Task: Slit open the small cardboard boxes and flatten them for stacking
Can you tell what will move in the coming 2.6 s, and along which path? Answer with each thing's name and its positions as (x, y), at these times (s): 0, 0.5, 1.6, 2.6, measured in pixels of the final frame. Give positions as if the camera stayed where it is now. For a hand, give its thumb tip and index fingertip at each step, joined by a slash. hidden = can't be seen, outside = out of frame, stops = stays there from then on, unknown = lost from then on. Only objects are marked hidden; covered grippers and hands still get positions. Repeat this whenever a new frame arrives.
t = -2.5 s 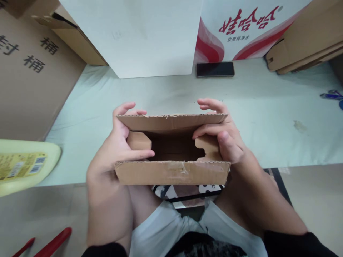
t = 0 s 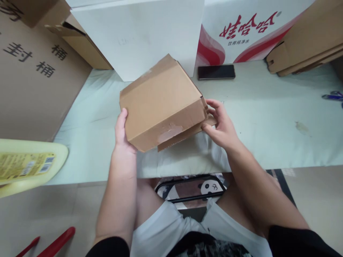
shallow brown cardboard box: (163, 106) (168, 112) (181, 98) (176, 92)
left hand: (127, 106)/(140, 107) (136, 109)/(146, 109) (148, 122)/(143, 109) unknown
right hand: (198, 125)/(202, 103) (195, 127)/(201, 102) (221, 107)/(215, 100) (221, 107)/(212, 103)

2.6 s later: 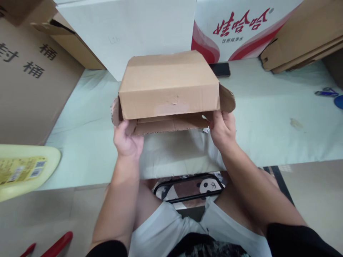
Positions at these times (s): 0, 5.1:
shallow brown cardboard box: (170, 91) (279, 47)
right hand: (215, 106)/(207, 102) (298, 63)/(321, 55)

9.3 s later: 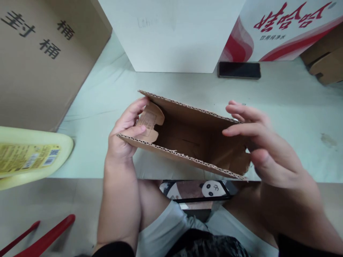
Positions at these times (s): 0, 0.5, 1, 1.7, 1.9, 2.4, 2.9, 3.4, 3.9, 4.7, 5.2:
taped brown cardboard box: (185, 139) (196, 129) (193, 132) (193, 133) (192, 133) (180, 101) (214, 99) (201, 109) (204, 108) (210, 110) (213, 117)
white utility knife: (231, 126) (231, 126) (231, 126) (231, 126) (231, 126) (231, 126) (231, 126) (231, 126) (231, 126) (296, 96) (280, 145)
left hand: (146, 126)/(143, 102) (150, 127)/(147, 96) (151, 133)/(148, 100) (156, 121)/(161, 116) (154, 121)/(161, 117) (122, 112)/(126, 105) (181, 115)/(192, 131) (183, 136)/(187, 112) (193, 137)/(203, 119) (204, 152)/(215, 120) (218, 173)/(221, 129)
right hand: (246, 159)/(221, 135) (260, 138)/(248, 123) (230, 130)/(265, 94) (230, 131)/(223, 131) (231, 132)/(222, 134) (228, 132)/(222, 98) (246, 131)/(235, 96) (227, 137)/(216, 127) (232, 118)/(230, 112) (270, 105)/(279, 89) (272, 140)/(251, 125)

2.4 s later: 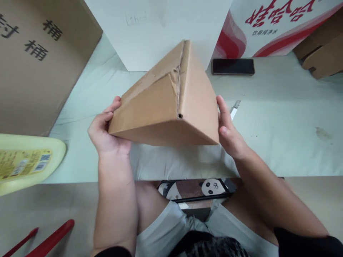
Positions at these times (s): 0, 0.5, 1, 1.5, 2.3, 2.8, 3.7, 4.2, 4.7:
taped brown cardboard box: (171, 100) (207, 96) (194, 107) (197, 106) (202, 108) (206, 115) stops
white utility knife: (234, 111) (234, 111) (234, 111) (234, 111) (289, 91) (272, 142) (250, 140) (248, 140) (253, 144)
left hand: (113, 114)/(116, 106) (174, 114)/(187, 130) (175, 136)/(178, 111) (186, 136)/(196, 117) (197, 151)/(207, 118) (214, 172)/(214, 127) (215, 171)/(213, 130) stops
right hand: (222, 129)/(215, 95) (238, 128)/(227, 93) (221, 135)/(209, 126) (226, 116)/(225, 109) (263, 100)/(272, 84) (263, 136)/(243, 122) (227, 132)/(223, 126) (227, 133)/(222, 127) (231, 136)/(226, 132)

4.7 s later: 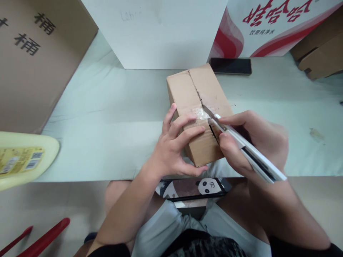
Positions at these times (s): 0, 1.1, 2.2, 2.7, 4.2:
white utility knife: (244, 144) (249, 145) (259, 155) (263, 159) (281, 161)
right hand: (224, 136)/(219, 132) (228, 135)/(222, 131) (227, 140)/(225, 138) (225, 140)/(227, 142) (245, 141)/(241, 136)

